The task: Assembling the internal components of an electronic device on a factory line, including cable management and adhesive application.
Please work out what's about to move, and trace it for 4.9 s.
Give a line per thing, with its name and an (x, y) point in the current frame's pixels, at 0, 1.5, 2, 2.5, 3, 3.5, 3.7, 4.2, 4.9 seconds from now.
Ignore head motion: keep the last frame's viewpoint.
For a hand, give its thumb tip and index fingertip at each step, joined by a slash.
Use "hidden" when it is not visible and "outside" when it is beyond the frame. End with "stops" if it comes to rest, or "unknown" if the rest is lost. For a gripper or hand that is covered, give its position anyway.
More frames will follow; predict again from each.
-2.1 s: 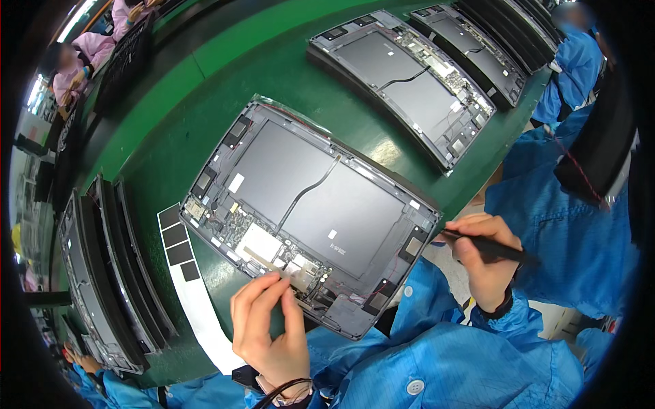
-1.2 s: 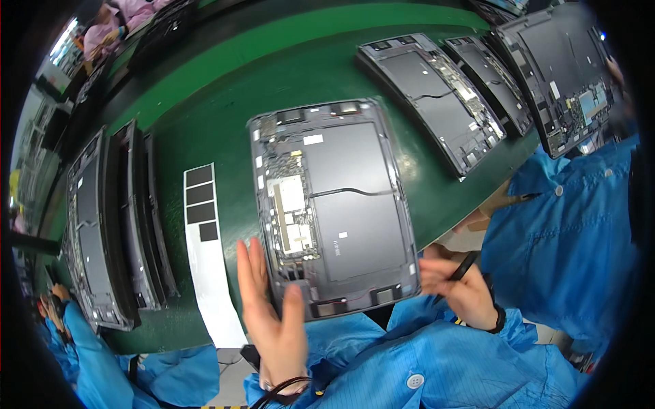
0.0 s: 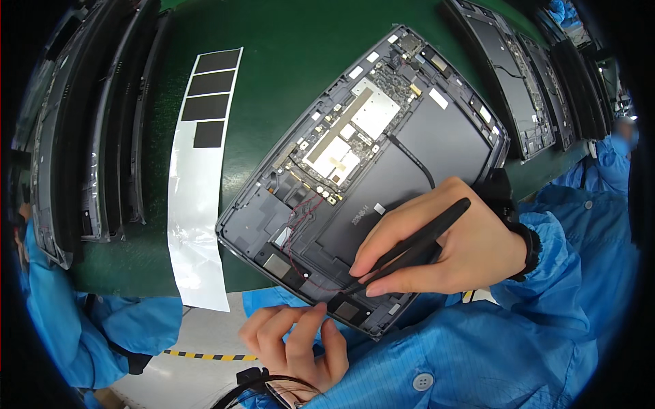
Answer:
black tweezers: (407, 248) (431, 262) (424, 263) (419, 261) (419, 260) (412, 251) (412, 251) (403, 235) (402, 230)
left hand: (325, 321)/(318, 304) (347, 315)/(358, 295) (347, 319)/(356, 296) (343, 324)/(354, 294) (343, 326)/(351, 310) (340, 326)/(354, 308) (338, 325)/(357, 305) (340, 323)/(351, 291) (331, 324)/(355, 295)
right hand: (376, 293)/(363, 271) (388, 285)/(380, 271) (384, 283)/(373, 275) (376, 286)/(368, 276) (373, 289)/(366, 274) (365, 281)/(361, 268) (366, 283)/(362, 267) (361, 272)/(349, 251) (362, 261)/(338, 241)

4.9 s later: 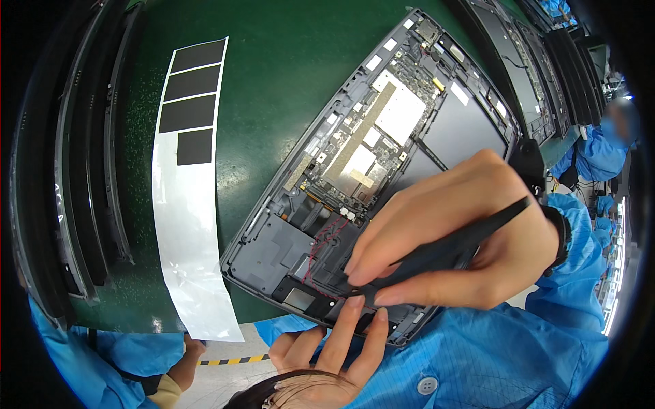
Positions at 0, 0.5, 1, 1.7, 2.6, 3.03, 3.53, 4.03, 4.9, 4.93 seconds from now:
black tweezers: (442, 253) (432, 245) (433, 249) (422, 243) (413, 246) (413, 247) (433, 250) (438, 306) (437, 301) (438, 300)
left hand: (353, 341)/(377, 311) (354, 341)/(380, 313) (351, 346)/(377, 321) (343, 347)/(387, 313) (341, 337)/(364, 306) (336, 332)/(361, 300) (339, 333)/(368, 314) (341, 340)/(373, 306) (328, 333)/(363, 312) (326, 332)/(362, 312)
right hand: (396, 288)/(372, 273) (386, 287)/(369, 269) (385, 291)/(370, 273) (369, 289)/(355, 267) (351, 288)/(336, 266) (352, 282)/(333, 264) (389, 293)/(368, 265) (380, 301)/(373, 298) (375, 295)/(372, 304) (375, 295)/(371, 304)

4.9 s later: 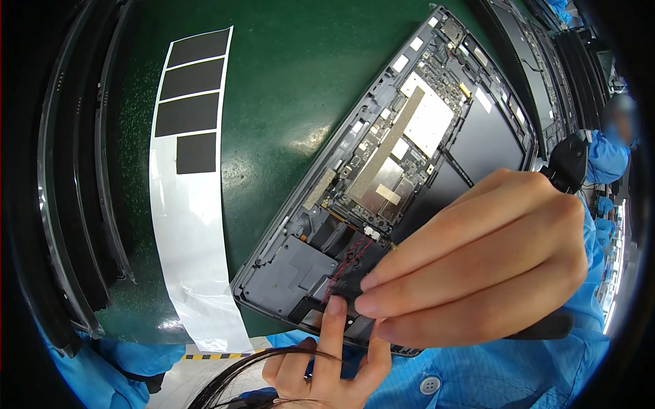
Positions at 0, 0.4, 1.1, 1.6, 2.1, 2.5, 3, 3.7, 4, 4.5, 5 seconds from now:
black tweezers: (466, 319) (466, 307) (470, 307) (468, 316) (470, 298) (480, 294) (475, 290) (466, 312) (468, 306) (468, 297) (477, 287)
left hand: (338, 338)/(375, 318) (335, 342)/(377, 315) (333, 345)/(375, 316) (341, 346)/(377, 319) (361, 331)/(372, 327) (363, 350)/(379, 319) (366, 332)/(366, 328) (344, 348)/(376, 316) (366, 339)/(356, 309) (380, 338)/(344, 288) (356, 332)/(352, 283)
right hand: (403, 315)/(398, 323) (405, 299)/(403, 298) (408, 305)/(404, 300) (420, 310)/(411, 307) (415, 288)/(413, 285) (414, 290)/(421, 286) (422, 287)/(418, 280) (422, 303)/(414, 300) (424, 298)/(411, 297) (419, 299)/(408, 297) (428, 287)/(422, 291)

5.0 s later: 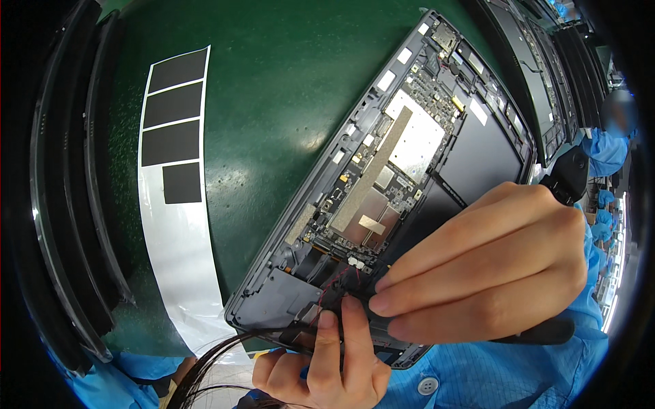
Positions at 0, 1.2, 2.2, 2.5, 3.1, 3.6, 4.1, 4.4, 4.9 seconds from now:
black tweezers: (463, 320) (473, 320) (464, 327) (469, 319) (472, 318) (473, 318) (467, 309) (463, 314) (473, 311)
right hand: (413, 317)/(407, 323) (420, 316)/(411, 319) (418, 319)/(409, 319) (420, 311)/(413, 313) (418, 312)/(412, 313) (421, 310)/(410, 312) (418, 309)/(408, 308) (415, 313)/(407, 317) (420, 308)/(413, 315)

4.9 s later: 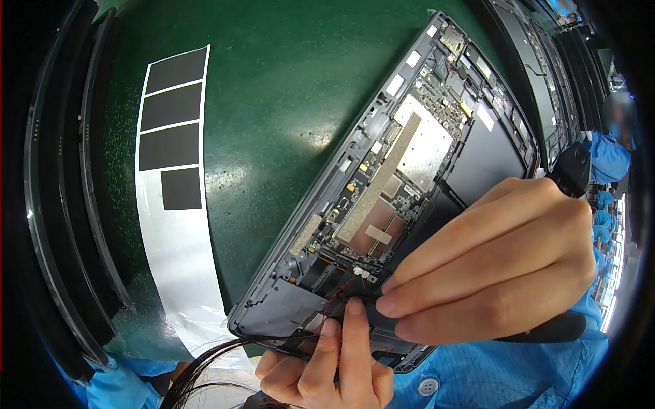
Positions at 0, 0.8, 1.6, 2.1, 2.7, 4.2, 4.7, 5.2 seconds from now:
black tweezers: (471, 320) (466, 317) (470, 313) (488, 305) (473, 306) (447, 325) (419, 333) (421, 320)
left hand: (344, 355)/(347, 303) (344, 362)/(342, 303) (351, 360)/(344, 305) (355, 360)/(348, 298) (349, 361)/(342, 301) (359, 355)/(345, 308) (348, 358)/(336, 300) (343, 358)/(336, 311)
right hand: (420, 317)/(413, 324) (412, 319)/(408, 318) (421, 318)/(415, 311) (439, 313)/(433, 309) (421, 308)/(415, 308) (430, 326)/(421, 330) (421, 323)/(409, 326) (423, 321)/(411, 317)

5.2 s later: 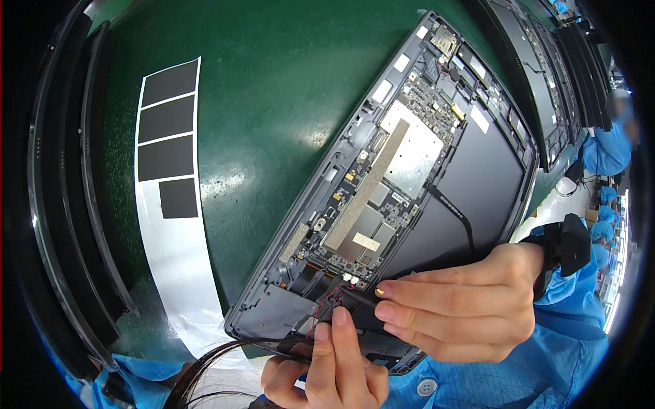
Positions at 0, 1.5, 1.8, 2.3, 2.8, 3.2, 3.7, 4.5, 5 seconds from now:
open gray tablet chassis with circuit board: (403, 224) (407, 210) (397, 214) (418, 207) (403, 209) (398, 214) (418, 204) (419, 209) (414, 210)
black tweezers: (420, 322) (425, 313) (415, 317) (443, 347) (431, 348) (418, 348) (434, 341) (413, 342) (409, 342)
thin red and black speaker wire: (330, 301) (339, 294) (330, 299) (350, 289) (334, 294) (328, 295) (346, 293) stops
left hand: (345, 359)/(337, 314) (364, 358)/(348, 330) (353, 357)/(342, 336) (354, 351)/(354, 335) (365, 353)/(351, 332) (369, 356)/(349, 328) (379, 352)/(363, 331) (379, 345)/(360, 325) (376, 349)/(356, 326)
right hand: (421, 323)/(410, 319) (420, 308)/(411, 307) (407, 313)/(403, 312) (420, 340)/(412, 341) (404, 344)/(399, 339) (408, 348)/(402, 350) (409, 343)/(403, 344) (420, 347)/(410, 337) (413, 350)/(403, 339)

